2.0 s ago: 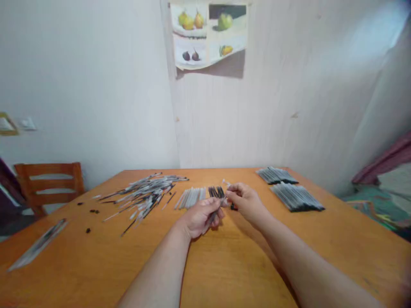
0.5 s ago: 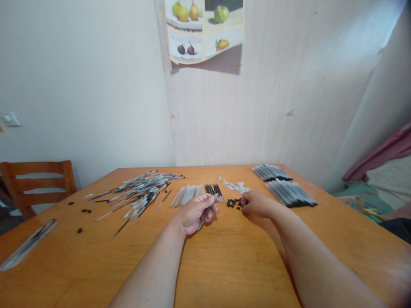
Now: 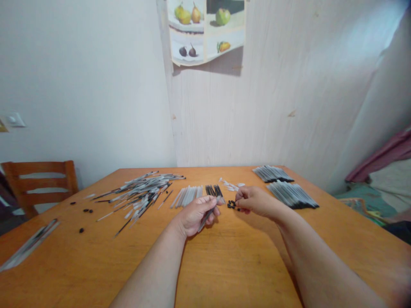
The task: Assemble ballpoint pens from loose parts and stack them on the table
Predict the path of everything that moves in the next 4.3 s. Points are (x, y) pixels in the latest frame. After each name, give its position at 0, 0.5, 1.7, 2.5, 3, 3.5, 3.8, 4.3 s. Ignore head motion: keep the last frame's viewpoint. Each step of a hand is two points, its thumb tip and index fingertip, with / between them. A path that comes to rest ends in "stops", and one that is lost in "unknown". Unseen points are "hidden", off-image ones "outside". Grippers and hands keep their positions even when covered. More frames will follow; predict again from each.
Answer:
small black pen end plug: (236, 202) (224, 198) (225, 202) stops
left hand: (217, 200)/(221, 204) (220, 203)/(224, 209) stops
right hand: (238, 206)/(239, 206) (229, 201)/(225, 201) (229, 204)/(225, 203) (225, 200)/(227, 205) (221, 197)/(227, 211) (223, 197)/(227, 208) (223, 194)/(228, 209) (221, 197)/(229, 210)

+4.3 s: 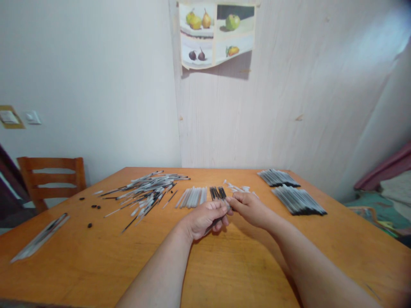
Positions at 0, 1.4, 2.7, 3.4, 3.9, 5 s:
clear pen barrel: (217, 218) (218, 216) (219, 217) (213, 202) (213, 202) (205, 194)
small black pen end plug: (231, 204) (231, 204) (232, 206) (218, 183) (217, 183) (198, 178)
clear pen cap: hidden hidden hidden hidden (254, 196) (233, 192)
left hand: (227, 207)/(231, 214) (230, 209)/(230, 213) (232, 212)/(228, 216) (218, 196)/(218, 200) (217, 196)/(217, 200) (208, 188)/(206, 192)
right hand: (227, 199)/(234, 212) (229, 199)/(235, 210) (234, 194)/(241, 205) (260, 193)/(259, 196) (256, 200)/(255, 199) (234, 197)/(235, 198)

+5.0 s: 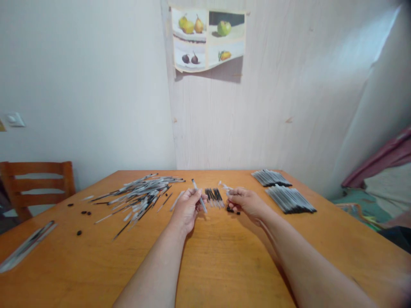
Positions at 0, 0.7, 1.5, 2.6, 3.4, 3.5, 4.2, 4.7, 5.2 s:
clear pen barrel: (200, 196) (198, 196) (201, 195) (202, 195) (205, 193) (206, 193) (219, 201) (228, 202) (301, 186)
small black pen end plug: (193, 181) (184, 182) (188, 183) (188, 185) (192, 179) (195, 179) hidden hidden hidden
clear pen cap: (227, 193) (214, 206) (213, 204) (214, 204) (216, 204) (216, 206) hidden hidden hidden
left hand: (203, 190)/(201, 194) (198, 189)/(198, 192) (204, 191)/(203, 193) (206, 191)/(203, 194) (209, 193)/(206, 190) (210, 193)/(208, 190) (222, 207)/(226, 201) (218, 205)/(222, 198) (218, 203)/(218, 195)
right hand: (228, 198)/(229, 199) (214, 212)/(216, 214) (214, 208)/(217, 211) (215, 208)/(218, 212) (217, 204)/(219, 209) (220, 200)/(222, 206) (228, 191)/(225, 194) (238, 202)/(235, 207) (310, 189)/(305, 191)

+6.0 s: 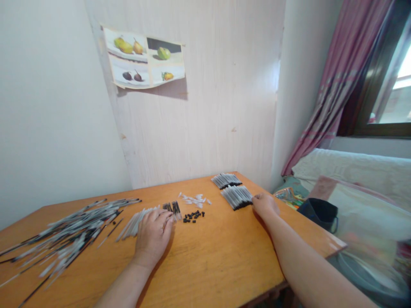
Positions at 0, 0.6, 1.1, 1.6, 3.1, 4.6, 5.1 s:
left hand: (172, 220)/(173, 216) (172, 220)/(173, 218) (172, 220)/(173, 218) (172, 219)/(174, 218) (141, 220)/(140, 223) (173, 221)/(171, 224) (162, 207)/(165, 210)
right hand: (255, 199)/(254, 203) (253, 201)/(253, 204) (254, 199)/(253, 201) (236, 194)/(234, 193) (197, 205)/(195, 204) (190, 214)/(183, 203) (181, 220)/(179, 218)

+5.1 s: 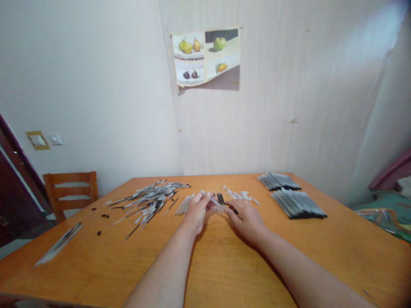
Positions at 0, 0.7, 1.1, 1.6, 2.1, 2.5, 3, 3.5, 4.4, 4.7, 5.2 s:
clear pen barrel: (213, 203) (199, 204) (200, 206) (200, 205) (205, 207) (207, 207) (211, 210) (210, 212) (214, 216) stops
black ink refill: hidden hidden (220, 200) (218, 202) (215, 201) (216, 195) (240, 183) (235, 190) (216, 214) stops
left hand: (212, 194)/(213, 197) (197, 189)/(202, 194) (199, 190)/(203, 195) (199, 190)/(204, 195) (205, 191)/(210, 195) (208, 192)/(211, 194) (219, 200)/(222, 202) (223, 205)/(225, 206) (224, 206)/(227, 210) (223, 204)/(227, 208) (221, 202)/(225, 205)
right hand: (228, 210)/(226, 208) (227, 207)/(227, 210) (224, 206)/(225, 206) (222, 205)/(225, 206) (219, 208)/(220, 214) (221, 197)/(222, 198) (253, 175)/(253, 182) (248, 177)/(250, 185) (226, 195)/(227, 199) (228, 193)/(227, 201) (255, 197)/(255, 201)

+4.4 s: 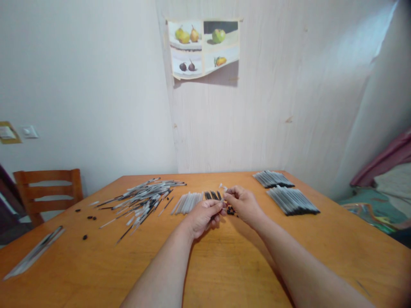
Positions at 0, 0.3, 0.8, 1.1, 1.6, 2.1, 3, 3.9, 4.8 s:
small black pen end plug: hidden hidden (248, 210) (248, 210) (248, 209) (247, 209) (230, 197) (227, 198) (225, 199)
right hand: (225, 194)/(226, 198) (228, 191)/(225, 200) (252, 195)/(253, 199) (255, 204)/(254, 206) (254, 212)/(252, 210) (253, 215)/(250, 213) (229, 196)/(232, 197) (228, 199)/(228, 198) (227, 200)/(227, 203)

